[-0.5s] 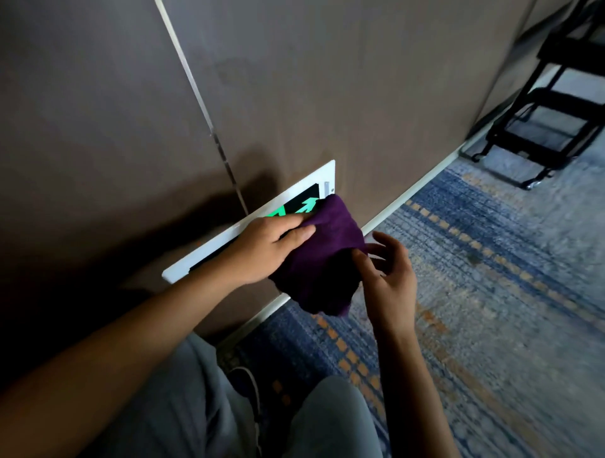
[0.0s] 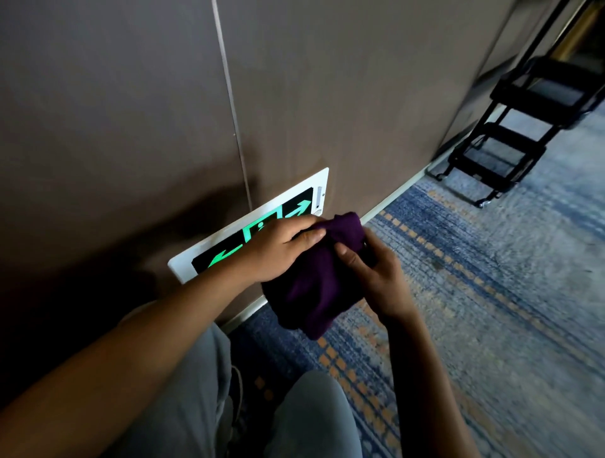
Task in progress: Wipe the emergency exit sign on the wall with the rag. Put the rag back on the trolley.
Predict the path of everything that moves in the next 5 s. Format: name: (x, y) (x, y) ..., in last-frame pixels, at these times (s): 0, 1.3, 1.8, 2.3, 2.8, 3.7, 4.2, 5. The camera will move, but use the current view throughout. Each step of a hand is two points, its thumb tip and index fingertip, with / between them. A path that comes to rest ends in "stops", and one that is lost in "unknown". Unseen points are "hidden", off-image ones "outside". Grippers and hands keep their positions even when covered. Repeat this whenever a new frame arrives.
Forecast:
purple rag: (315, 276) (562, 285) hidden hidden hidden hidden outside outside
left hand: (322, 230)/(331, 227) outside/(577, 185) unknown
right hand: (337, 246)/(338, 229) outside unknown

